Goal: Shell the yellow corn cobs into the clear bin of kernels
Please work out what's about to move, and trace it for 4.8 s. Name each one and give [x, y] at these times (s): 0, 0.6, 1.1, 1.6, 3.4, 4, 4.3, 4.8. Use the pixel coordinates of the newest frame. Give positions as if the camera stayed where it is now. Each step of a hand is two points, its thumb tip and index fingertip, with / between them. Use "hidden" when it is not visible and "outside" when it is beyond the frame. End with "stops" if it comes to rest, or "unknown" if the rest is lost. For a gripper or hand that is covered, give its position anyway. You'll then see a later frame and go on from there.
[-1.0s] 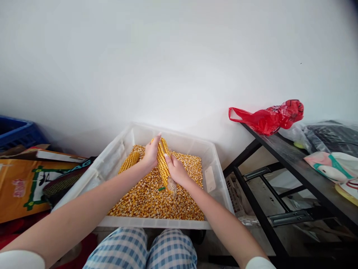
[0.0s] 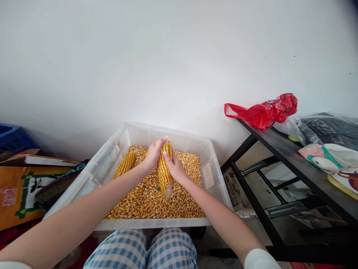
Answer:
partly shelled yellow corn cob: [165, 169] [164, 170] [167, 169] [163, 168] [165, 167] [162, 166] [162, 167] [156, 158]
left hand: [165, 139]/[167, 143] [170, 143]/[169, 146] [170, 143]/[172, 145] [173, 145]/[173, 147] [163, 138]/[167, 142] [158, 136]/[163, 140] [158, 137]/[163, 142] [165, 137]/[164, 139]
right hand: [166, 154]/[161, 151] [169, 152]/[163, 153] [177, 148]/[166, 152] [173, 148]/[163, 146] [168, 152]/[163, 150] [165, 154]/[161, 152] stops

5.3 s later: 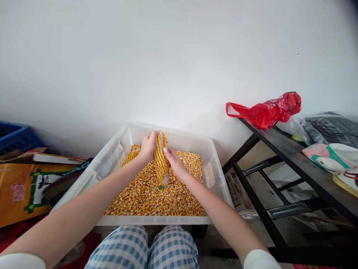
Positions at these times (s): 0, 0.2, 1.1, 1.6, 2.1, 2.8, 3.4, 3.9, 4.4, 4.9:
partly shelled yellow corn cob: [161, 159] [163, 161] [161, 161] [162, 160] [157, 153] [161, 160] [159, 157] [156, 154] [157, 156] [152, 147]
left hand: [159, 132]/[162, 135] [157, 132]/[163, 137] [154, 130]/[162, 135] [157, 131]/[163, 136] [154, 127]/[158, 129] [162, 134]/[164, 137] [152, 128]/[159, 133] [145, 126]/[154, 130] [148, 127]/[156, 131] [135, 121]/[145, 125]
right hand: [166, 150]/[161, 152] [164, 154]/[160, 154] [167, 151]/[159, 150] [165, 154]/[160, 153] [164, 166]/[160, 163] [165, 161]/[161, 159] [162, 157]/[159, 150] [168, 149]/[158, 149] [162, 155]/[160, 150] [167, 151]/[159, 150]

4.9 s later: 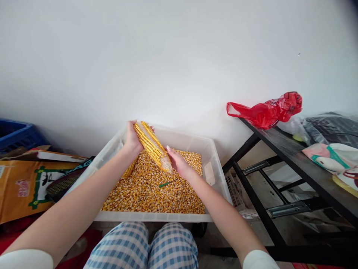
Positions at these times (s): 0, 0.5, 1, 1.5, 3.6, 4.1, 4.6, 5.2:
partly shelled yellow corn cob: [152, 146] [156, 151] [161, 157] [163, 164] [167, 169] [165, 169] [166, 169] [165, 164]
left hand: [136, 119]/[146, 124] [145, 126]/[154, 129] [154, 128]/[162, 134] [161, 132]/[168, 138] [173, 142]/[174, 149] [172, 141]/[172, 149] [173, 142]/[173, 150] [160, 133]/[169, 140]
right hand: [167, 150]/[159, 149] [164, 154]/[160, 148] [165, 153]/[160, 152] [166, 152]/[161, 148] [179, 147]/[167, 152] [177, 147]/[167, 154] [177, 147]/[166, 153] [171, 148]/[164, 150]

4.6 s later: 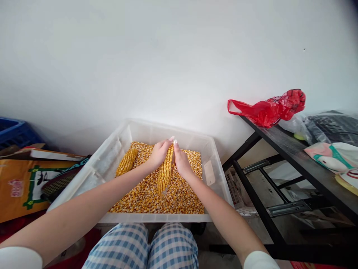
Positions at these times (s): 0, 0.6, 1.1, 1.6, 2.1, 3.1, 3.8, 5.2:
partly shelled yellow corn cob: [166, 169] [165, 164] [160, 156] [144, 141] [150, 144] [158, 155] [160, 158] [167, 168]
left hand: [173, 140]/[173, 148] [160, 131]/[169, 138] [152, 124]/[163, 131] [123, 113]/[139, 118] [134, 116]/[147, 122] [147, 124]/[158, 130] [152, 127]/[162, 134] [166, 137]/[169, 144]
right hand: [177, 146]/[166, 151] [171, 147]/[163, 149] [166, 149]/[159, 147] [163, 154]/[158, 150] [165, 154]/[159, 152] [166, 152]/[161, 158] [166, 152]/[162, 157] [176, 147]/[167, 158]

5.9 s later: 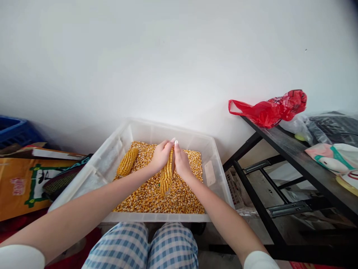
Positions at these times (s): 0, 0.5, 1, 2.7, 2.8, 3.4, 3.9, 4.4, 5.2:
partly shelled yellow corn cob: [167, 170] [167, 170] [166, 170] [167, 155] [167, 155] [167, 152] [183, 158] [184, 160] [178, 158]
left hand: [173, 142]/[174, 149] [173, 140]/[174, 148] [173, 138]/[176, 142] [170, 164]/[169, 161] [170, 164]/[169, 162] [165, 161]/[169, 155] [184, 168]/[178, 159] [189, 169]/[186, 162] [189, 162]/[185, 160]
right hand: [178, 146]/[170, 153] [176, 145]/[169, 151] [180, 144]/[173, 146] [188, 141]/[181, 143] [188, 141]/[181, 144] [187, 140]/[181, 142] [207, 143]/[197, 143] [210, 140]/[197, 142] [194, 137]/[190, 134]

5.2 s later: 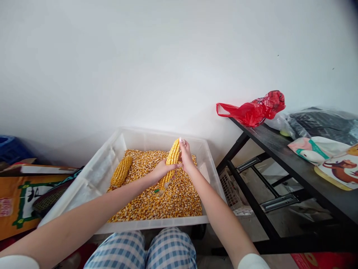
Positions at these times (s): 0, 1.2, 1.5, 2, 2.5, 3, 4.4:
partly shelled yellow corn cob: [171, 163] [166, 160] [165, 160] [165, 160] [164, 159] [163, 158] [162, 154]
left hand: [181, 166]/[178, 164] [168, 149]/[173, 163] [166, 149]/[172, 163] [165, 149]/[172, 162] [165, 148]/[173, 161] [163, 146]/[173, 157] [161, 144]/[171, 150]

